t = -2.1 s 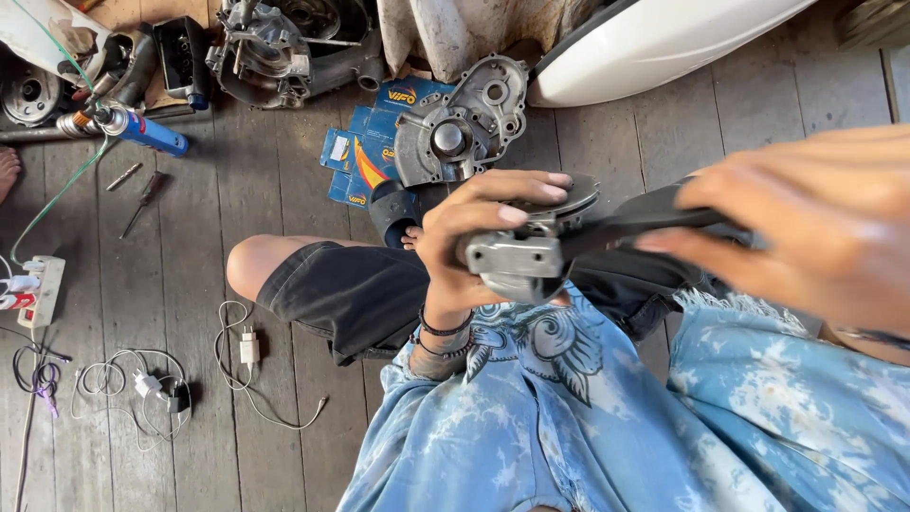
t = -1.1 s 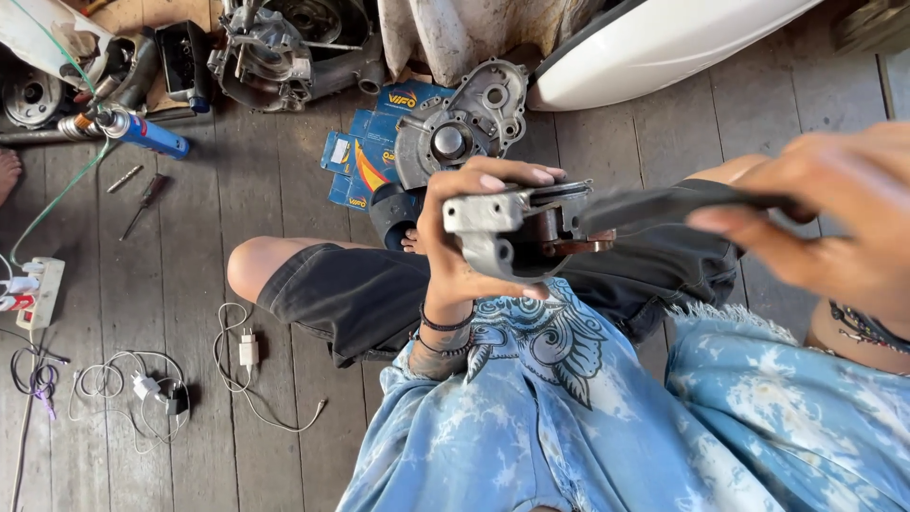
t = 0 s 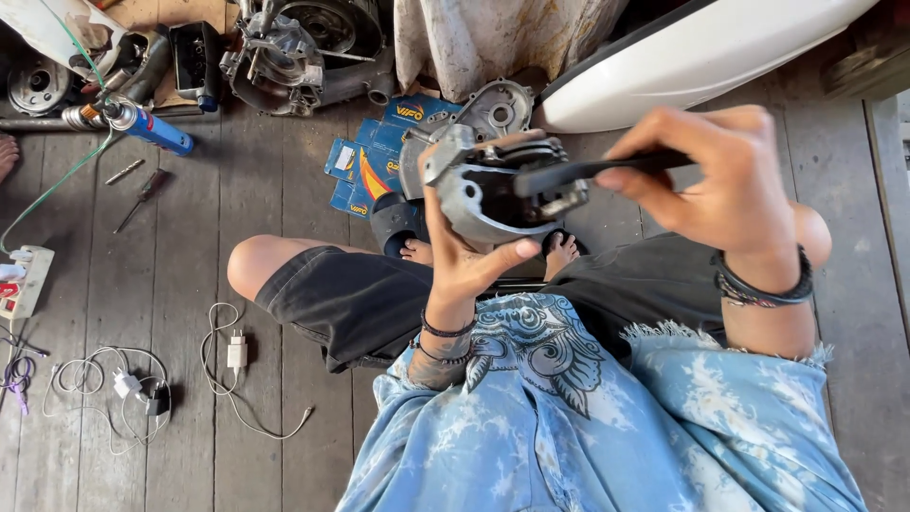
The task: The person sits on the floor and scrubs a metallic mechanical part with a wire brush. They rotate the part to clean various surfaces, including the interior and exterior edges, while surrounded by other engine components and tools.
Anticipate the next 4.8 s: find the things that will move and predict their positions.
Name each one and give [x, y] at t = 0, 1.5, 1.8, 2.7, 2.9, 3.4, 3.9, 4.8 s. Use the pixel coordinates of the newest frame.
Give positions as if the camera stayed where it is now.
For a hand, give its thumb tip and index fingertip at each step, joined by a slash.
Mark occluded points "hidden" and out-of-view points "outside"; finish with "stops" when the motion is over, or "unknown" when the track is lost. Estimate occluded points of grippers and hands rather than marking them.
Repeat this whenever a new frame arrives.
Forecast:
gray metal gear selector housing: [500, 188] [528, 209] [533, 209] [538, 218] [547, 224] [554, 238] [570, 244] [576, 251]
black-handled wire brush: [637, 162] [655, 175] [668, 174] [694, 166] [708, 174] [693, 151] [725, 162] [743, 161]
left hand: [532, 245]/[442, 140] [572, 261]/[490, 193] [573, 259]/[494, 190] [574, 261]/[502, 204] [585, 266]/[518, 193] [530, 256]/[543, 234] [569, 289]/[572, 254] [584, 288]/[577, 263]
right hand: [597, 170]/[612, 165] [624, 175]/[643, 172] [633, 178]/[654, 178] [664, 178]/[674, 165] [705, 180]/[685, 171] [661, 128]/[682, 155] [694, 170]/[696, 179] [716, 158]/[747, 161]

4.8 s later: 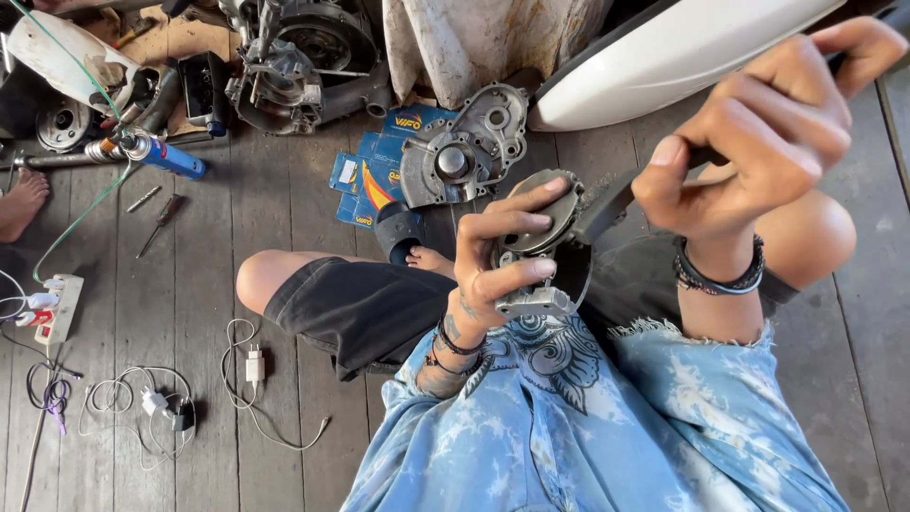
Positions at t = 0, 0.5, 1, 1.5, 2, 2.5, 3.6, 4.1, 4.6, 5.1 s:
gray metal gear selector housing: [545, 253] [548, 263] [554, 270] [552, 277] [555, 283] [565, 297] [559, 278] [549, 275] [545, 251] [520, 271]
black-handled wire brush: [700, 154] [701, 151] [709, 176] [707, 182] [708, 209] [677, 158] [653, 150] [642, 138] [636, 151] [612, 155]
left hand: [557, 288]/[545, 265] [549, 293]/[549, 287] [568, 285]/[564, 301] [564, 285]/[566, 301] [567, 294]/[568, 308] [559, 313]/[566, 329] [544, 330]/[553, 296] [540, 313]/[545, 286] [531, 295]/[532, 258] [474, 313]/[496, 289]
right hand: [667, 154]/[709, 153] [674, 139]/[704, 155] [686, 179]/[708, 183] [681, 178]/[705, 195] [680, 211]/[701, 215] [768, 220]/[619, 154] [591, 173]/[572, 181] [569, 157]/[570, 160] [612, 201]/[636, 160] [585, 224]/[609, 172]

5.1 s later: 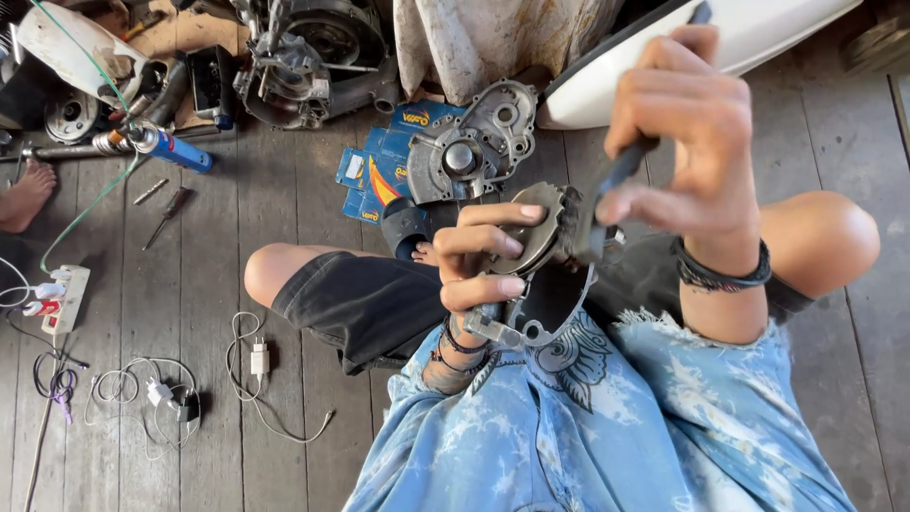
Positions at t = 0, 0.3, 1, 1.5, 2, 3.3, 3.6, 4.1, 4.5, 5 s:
gray metal gear selector housing: [537, 267] [523, 270] [527, 275] [515, 285] [516, 287] [485, 269] [495, 254] [511, 183] [503, 181] [499, 171]
black-handled wire brush: [636, 151] [613, 136] [617, 140] [619, 149] [648, 161] [644, 174] [654, 165] [700, 162] [659, 146] [683, 138]
left hand: [490, 308]/[512, 284] [498, 329]/[490, 284] [496, 299]/[496, 283] [466, 319]/[472, 300] [467, 318]/[459, 297] [513, 334]/[439, 243] [527, 310]/[454, 216] [468, 223]/[503, 158] [458, 211]/[500, 161] [466, 187]/[486, 154]
right hand: [607, 221]/[630, 168] [583, 186]/[609, 147] [595, 190]/[615, 155] [599, 198]/[620, 172] [622, 213]/[651, 184] [602, 228]/[635, 200] [608, 195]/[639, 189] [635, 183]/[695, 178] [612, 179]/[632, 157] [584, 173]/[609, 157]

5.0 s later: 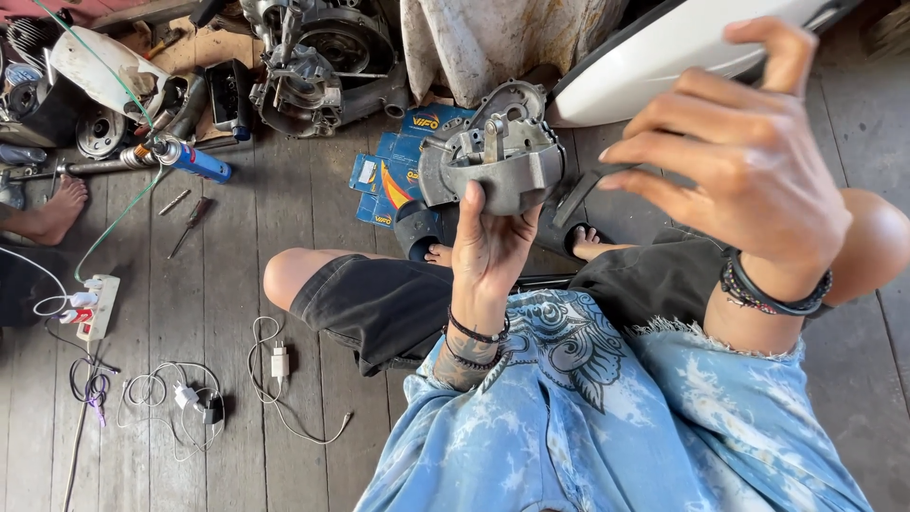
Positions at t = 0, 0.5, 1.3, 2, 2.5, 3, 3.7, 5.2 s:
gray metal gear selector housing: [505, 171] [510, 172] [500, 154] [498, 156] [505, 170] [509, 177] [501, 164] [480, 176]
black-handled wire brush: [682, 131] [706, 104] [726, 19] [728, 37] [741, 70] [718, 101] [691, 88] [620, 100]
left hand: [472, 187]/[492, 155] [485, 185]/[507, 158] [461, 169]/[493, 135] [456, 173]/[498, 137] [460, 187]/[507, 144] [471, 198]/[496, 154] [453, 176]/[509, 146] [421, 206]/[494, 120]
right hand: [584, 169]/[609, 153] [592, 170]/[640, 179] [589, 118]/[644, 130] [597, 122]/[637, 129] [603, 159]/[652, 136] [595, 137]/[665, 121] [567, 187]/[606, 169] [579, 200]/[591, 117]

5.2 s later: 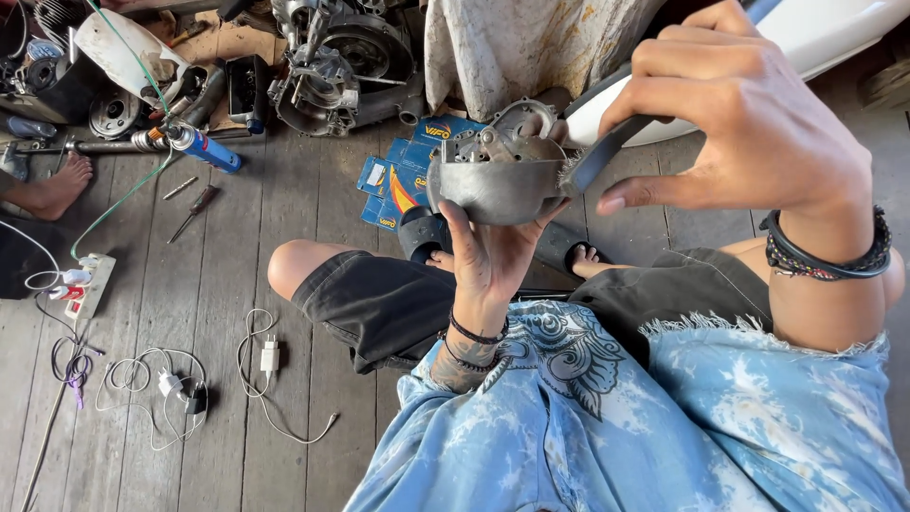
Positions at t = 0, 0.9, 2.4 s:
gray metal gear selector housing: [500, 179] [506, 212] [502, 187]
black-handled wire brush: [647, 114] [631, 125] [639, 115]
left hand: [443, 201]/[517, 128] [491, 251]/[484, 141] [495, 238]/[483, 151]
right hand: [600, 206]/[617, 129] [569, 267]/[597, 179] [548, 216]/[621, 127]

